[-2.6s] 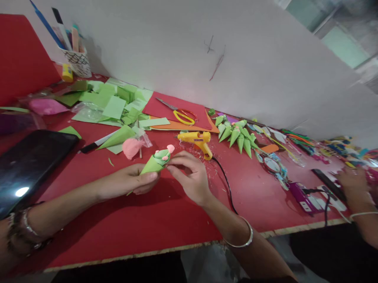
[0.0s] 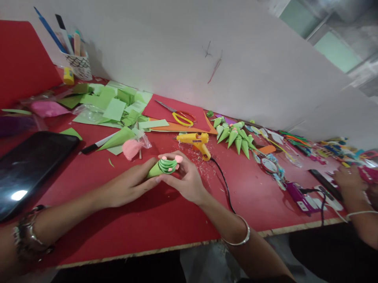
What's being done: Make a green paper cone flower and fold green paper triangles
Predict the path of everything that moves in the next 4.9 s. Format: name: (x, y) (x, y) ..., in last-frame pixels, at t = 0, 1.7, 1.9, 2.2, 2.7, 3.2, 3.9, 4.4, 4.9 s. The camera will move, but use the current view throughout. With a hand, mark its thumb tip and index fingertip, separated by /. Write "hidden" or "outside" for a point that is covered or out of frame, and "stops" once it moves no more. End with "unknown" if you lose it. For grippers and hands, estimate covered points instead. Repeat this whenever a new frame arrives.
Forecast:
green paper cone flower with pink clay: (164, 166) (162, 169) (175, 162) (174, 164) (167, 163) (132, 189) stops
pink clay in clear plastic bag: (134, 148) (134, 148) (134, 148) (134, 148) (135, 148) (149, 149) (155, 159) (155, 161) (157, 165)
left hand: (160, 179)/(169, 166) (157, 179)/(160, 175) (150, 176)/(156, 161) (139, 167)/(146, 156) (136, 154)/(132, 142) (147, 154)/(148, 141) (149, 161)/(153, 151) (153, 165)/(154, 155) (153, 168)/(157, 160)
right hand: (160, 178)/(160, 159) (157, 184)/(158, 168) (167, 170)/(170, 166) (168, 166)/(172, 169) (159, 170)/(162, 170) (167, 161)/(172, 157) (168, 166)/(165, 163) (166, 166)/(161, 161) (166, 168)/(161, 169)

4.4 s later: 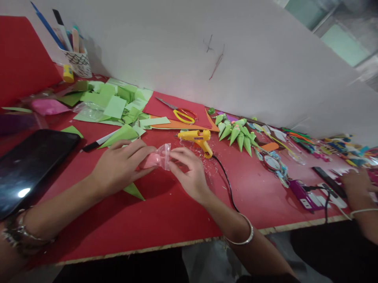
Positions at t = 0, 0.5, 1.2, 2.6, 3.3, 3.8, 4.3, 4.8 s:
green paper cone flower with pink clay: (132, 189) (132, 189) (132, 189) (117, 181) (123, 182) (125, 167) (138, 166) (138, 161)
pink clay in clear plastic bag: (157, 159) (159, 162) (140, 140) (147, 143) stops
left hand: (154, 163)/(155, 152) (155, 166)/(158, 157) (144, 146)/(140, 128) (126, 134)/(129, 130) (138, 169)/(143, 161) (122, 171)/(121, 167) (134, 168)/(137, 168) (141, 167)/(152, 149)
right hand: (168, 163)/(162, 159) (167, 166)/(163, 167) (175, 156)/(175, 163) (136, 215)/(131, 213) (141, 198)/(138, 197) (147, 187)/(143, 190) (152, 178)/(146, 179) (152, 180)/(146, 181)

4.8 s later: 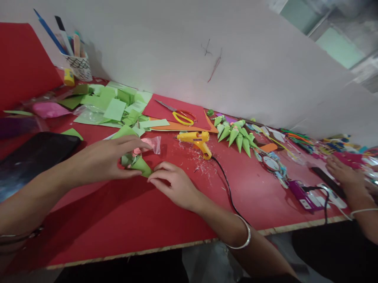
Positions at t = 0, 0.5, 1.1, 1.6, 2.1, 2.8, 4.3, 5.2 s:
green paper cone flower with pink clay: (138, 163) (148, 162) (144, 165) (140, 157) (141, 159) (143, 164) (143, 159) (139, 152)
left hand: (141, 169)/(151, 150) (151, 166)/(155, 137) (150, 174)/(151, 126) (146, 164)/(145, 123) (150, 166)/(154, 148) (157, 172)/(153, 171) (156, 165)/(147, 171) (151, 155)/(144, 161)
right hand: (151, 181)/(146, 182) (149, 184)/(142, 186) (152, 185)/(143, 190) (166, 165)/(167, 162) (165, 166)/(160, 165) (169, 163)/(163, 159) (174, 161)/(167, 161) (165, 199)/(162, 197)

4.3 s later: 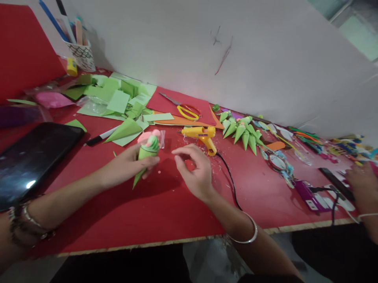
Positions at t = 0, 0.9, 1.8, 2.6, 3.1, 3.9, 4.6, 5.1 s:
green paper cone flower with pink clay: (146, 153) (142, 146) (154, 164) stops
left hand: (160, 160)/(151, 165) (155, 149)/(147, 155) (165, 175)/(165, 172) stops
right hand: (178, 156)/(172, 155) (168, 194)/(165, 192) (168, 164)/(166, 164) (166, 168)/(165, 167) (168, 166)/(165, 164) (169, 166)/(164, 165) (169, 168)/(164, 167) (168, 168)/(164, 168)

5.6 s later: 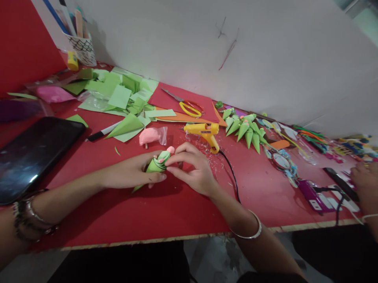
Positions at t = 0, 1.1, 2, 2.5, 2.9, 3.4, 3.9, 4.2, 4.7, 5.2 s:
green paper cone flower with pink clay: (157, 164) (151, 166) (158, 158) (154, 157) (150, 157) (151, 156) (151, 152) (151, 148) (145, 146) (145, 139)
left hand: (167, 176)/(169, 169) (160, 171)/(158, 160) (156, 163)/(158, 155) (152, 167)/(155, 142) (149, 164)/(153, 141) (156, 166)/(159, 161) (156, 162)/(156, 165) (153, 154)/(151, 156) (146, 143)/(143, 149) (145, 142)/(150, 145)
right hand: (168, 167)/(166, 167) (153, 179)/(152, 163) (154, 168)/(152, 165) (151, 167)/(147, 166) (151, 168)/(150, 168) (154, 171)/(157, 172) (147, 169)/(151, 173) (147, 169)/(152, 175) (148, 168)/(152, 177) (152, 163)/(149, 173)

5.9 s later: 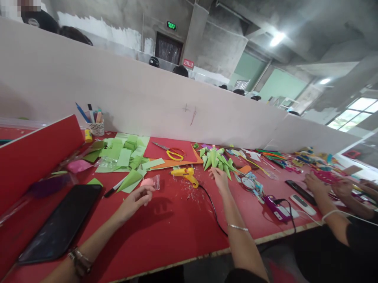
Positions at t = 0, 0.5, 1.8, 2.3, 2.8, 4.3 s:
yellow hot glue gun: (185, 174) (185, 174) (185, 174) (185, 174) (185, 174) (195, 176)
left hand: (151, 195)/(154, 192) (150, 194)/(153, 193) (187, 197)/(183, 184) (155, 179)/(164, 176) (158, 192)/(162, 191) (135, 179)/(134, 178)

